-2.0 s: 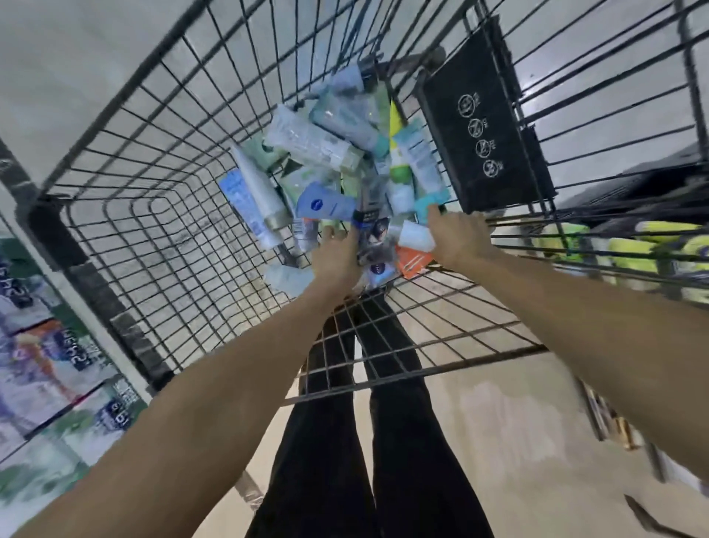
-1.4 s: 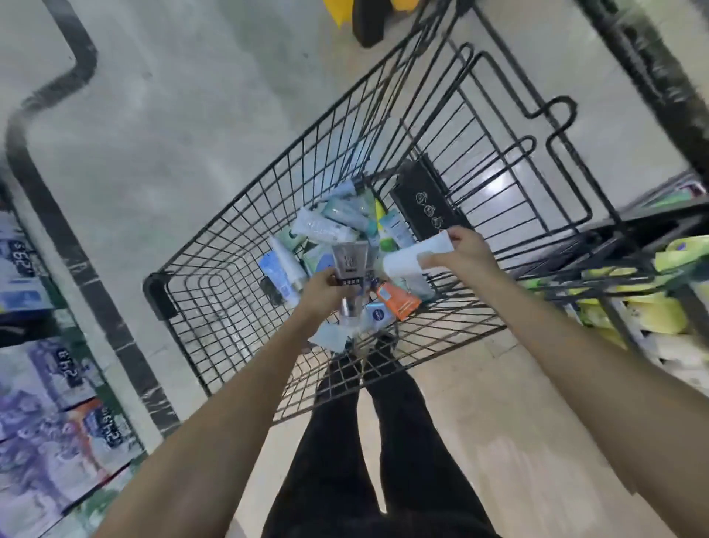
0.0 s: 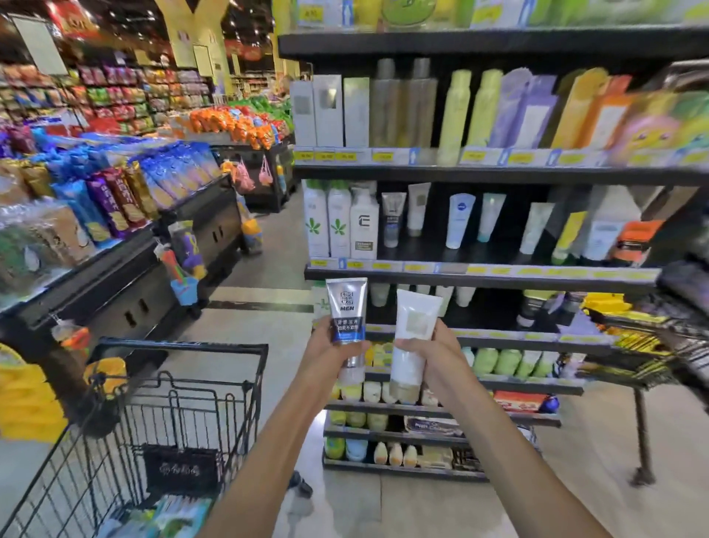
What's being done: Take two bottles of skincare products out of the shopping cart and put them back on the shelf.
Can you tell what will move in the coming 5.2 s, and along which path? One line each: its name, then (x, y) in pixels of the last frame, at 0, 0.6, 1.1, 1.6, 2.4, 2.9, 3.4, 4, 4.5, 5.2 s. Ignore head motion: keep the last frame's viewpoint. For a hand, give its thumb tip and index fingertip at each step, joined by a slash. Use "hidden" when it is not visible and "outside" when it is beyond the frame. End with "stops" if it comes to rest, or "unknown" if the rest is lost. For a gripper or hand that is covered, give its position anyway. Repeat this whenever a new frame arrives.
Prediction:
silver men's face wash tube: (347, 314) (400, 260) (401, 216) (393, 227) (392, 224) (392, 231) stops
white tube with gold cap: (412, 344) (467, 272) (461, 236) (456, 224) (436, 231) (423, 221) (421, 215) (425, 210) stops
left hand: (369, 349)/(353, 323) (421, 281)/(402, 262) (418, 234)/(404, 219) (403, 244)/(391, 232) (409, 249)/(395, 243) (412, 262)/(400, 266) (411, 262)/(400, 266) (410, 260)/(402, 255) (318, 292)/(297, 287) (108, 505)/(79, 516)
right hand: (393, 346)/(404, 321) (452, 272)/(460, 258) (451, 236)/(459, 224) (444, 225)/(455, 212) (423, 246)/(440, 235) (409, 235)/(426, 232) (408, 234)/(422, 232) (423, 244)/(431, 236) (349, 278)/(349, 255) (168, 438)/(165, 414)

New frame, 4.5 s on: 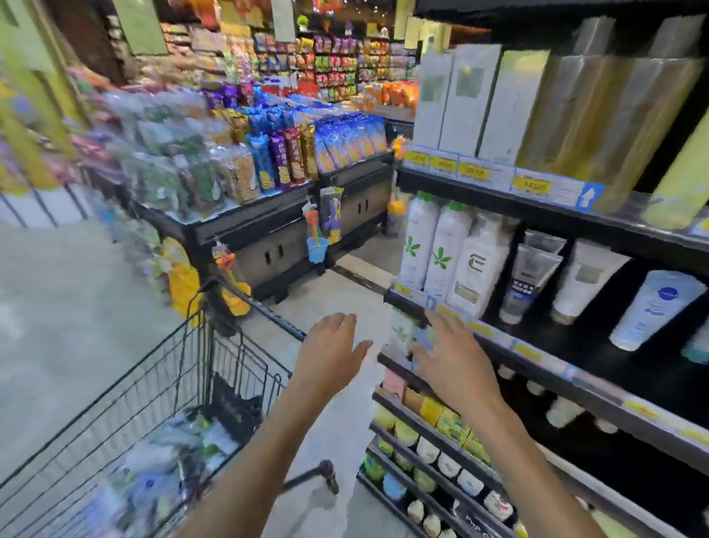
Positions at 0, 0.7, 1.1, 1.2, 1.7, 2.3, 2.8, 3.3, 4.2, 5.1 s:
silver men's face wash tube: hidden hidden hidden (191, 475) (191, 475) (184, 470) (149, 397) (236, 332) (527, 376) (537, 316)
pale teal tube: hidden hidden hidden (234, 468) (234, 468) (216, 450) (202, 381) (280, 343) (636, 492) outside
left hand: (370, 335)/(354, 315) (127, 432)/(114, 425) (138, 469)/(125, 472) (147, 469)/(136, 479) (188, 476)/(177, 475) (175, 474)/(177, 471) (138, 392)/(143, 393) (227, 333)/(236, 326) (520, 407)/(528, 372) (533, 336)/(539, 306)
right hand: (414, 337)/(431, 305) (190, 402)/(203, 375) (182, 437)/(197, 423) (188, 440)/(199, 428) (222, 471)/(236, 466) (210, 453)/(214, 444) (182, 396)/(190, 375) (269, 332)/(275, 324) (628, 496)/(659, 490) outside

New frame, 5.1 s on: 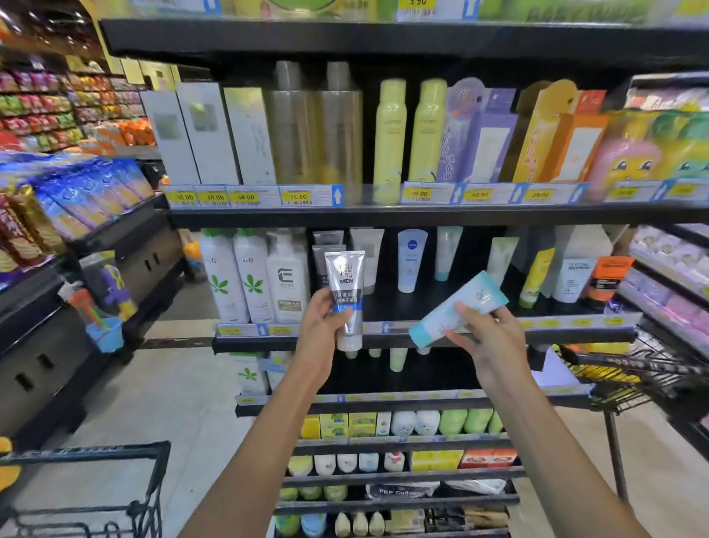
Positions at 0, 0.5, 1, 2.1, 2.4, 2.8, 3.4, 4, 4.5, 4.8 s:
silver men's face wash tube: (347, 297) (333, 266) (333, 272) (332, 284) stops
pale teal tube: (458, 310) (454, 278) (448, 278) (457, 287) (465, 283) (464, 270) (456, 258) stops
left hand: (351, 314)/(344, 290) (358, 280)/(327, 268) (353, 290)/(331, 278) (347, 310)/(325, 301) (424, 321)/(404, 298) (426, 327)/(412, 323) (425, 326)/(411, 324) (426, 327)/(412, 325) (424, 337)/(411, 319) (392, 380)/(376, 355)
right hand: (458, 306)/(467, 296) (451, 274)/(455, 264) (443, 276)/(448, 264) (439, 299)/(459, 286) (449, 295)/(467, 284) (448, 283)/(464, 274) (441, 277)/(454, 272) (444, 284)/(461, 281) (463, 317)/(474, 300) (440, 360)/(453, 333)

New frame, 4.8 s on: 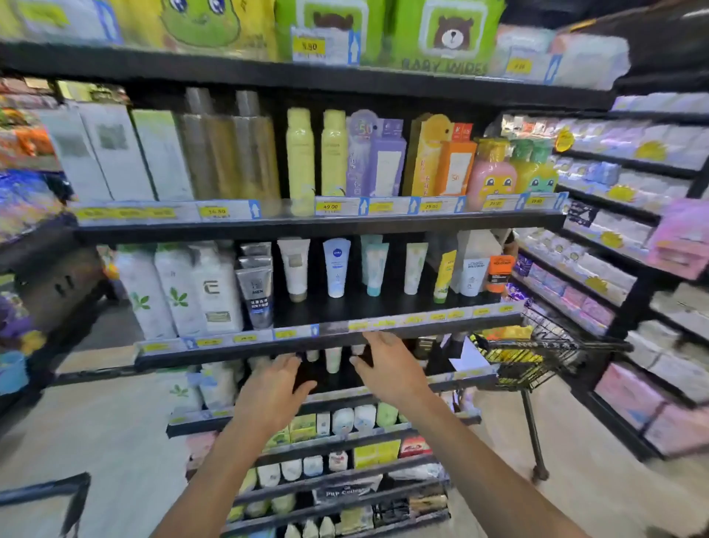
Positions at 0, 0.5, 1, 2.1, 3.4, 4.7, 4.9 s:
light blue Nivea tube: hidden hidden hidden outside outside outside (292, 537)
light blue Nivea tube: hidden hidden hidden outside outside (353, 524) (390, 463)
left hand: (314, 378)/(300, 358) outside outside outside outside (288, 529)/(264, 481) (329, 461)/(306, 424)
right hand: (355, 354)/(367, 329) (209, 513)/(227, 455) outside outside outside (331, 535)/(353, 481) (365, 479)/(382, 441)

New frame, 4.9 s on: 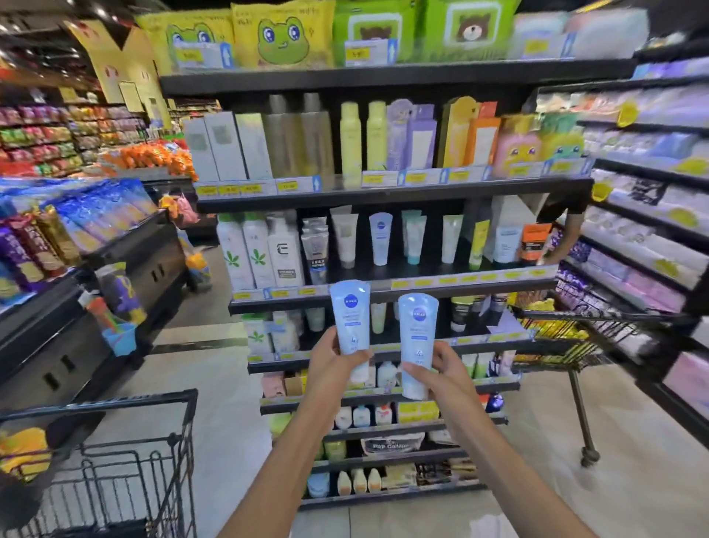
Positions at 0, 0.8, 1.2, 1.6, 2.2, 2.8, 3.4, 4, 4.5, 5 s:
light blue Nivea tube: (352, 327) (385, 230) (389, 239) (389, 236) (385, 226) stops
light blue Nivea tube: (417, 344) (442, 251) (444, 248) (444, 251) (411, 234) (389, 253) stops
left hand: (374, 351)/(358, 328) (394, 254)/(377, 243) (395, 264)/(378, 253) (394, 261)/(376, 250) (379, 272)/(365, 283) (371, 290)/(361, 284) (370, 289)/(360, 279) (285, 377)/(260, 370) outside outside
right hand: (400, 365)/(415, 345) (434, 268)/(442, 259) (435, 264)/(442, 254) (435, 266)/(442, 256) (400, 250)/(411, 238) (380, 274)/(390, 260) (388, 273)/(404, 258) (324, 345)/(325, 317) (128, 535)/(125, 491) outside

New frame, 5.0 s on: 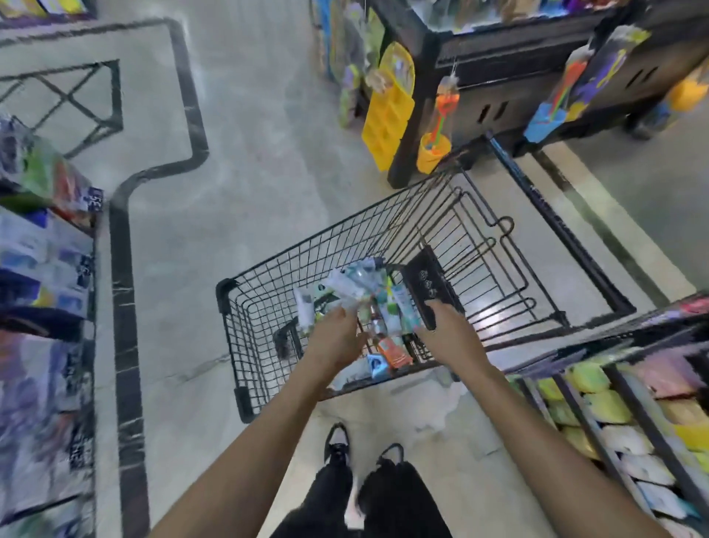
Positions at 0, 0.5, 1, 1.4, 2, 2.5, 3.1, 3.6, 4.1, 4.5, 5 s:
white tube with gold cap: (346, 285) (346, 285) (341, 283) (346, 283) (366, 264) (472, 260) outside outside outside outside outside
pale teal tube: (407, 306) (407, 306) (407, 306) (395, 302) (412, 281) (526, 312) outside outside outside outside outside
left hand: (370, 331)/(357, 306) (368, 296)/(353, 290) (364, 286)/(349, 295) (363, 295)/(351, 295) (378, 282)/(374, 269) (471, 297)/(478, 264) outside outside outside outside outside
right hand: (415, 328)/(427, 309) (404, 311)/(412, 305) (402, 315)/(405, 300) (405, 305)/(402, 295) (416, 272)/(419, 258) (514, 318)/(541, 299) outside unknown

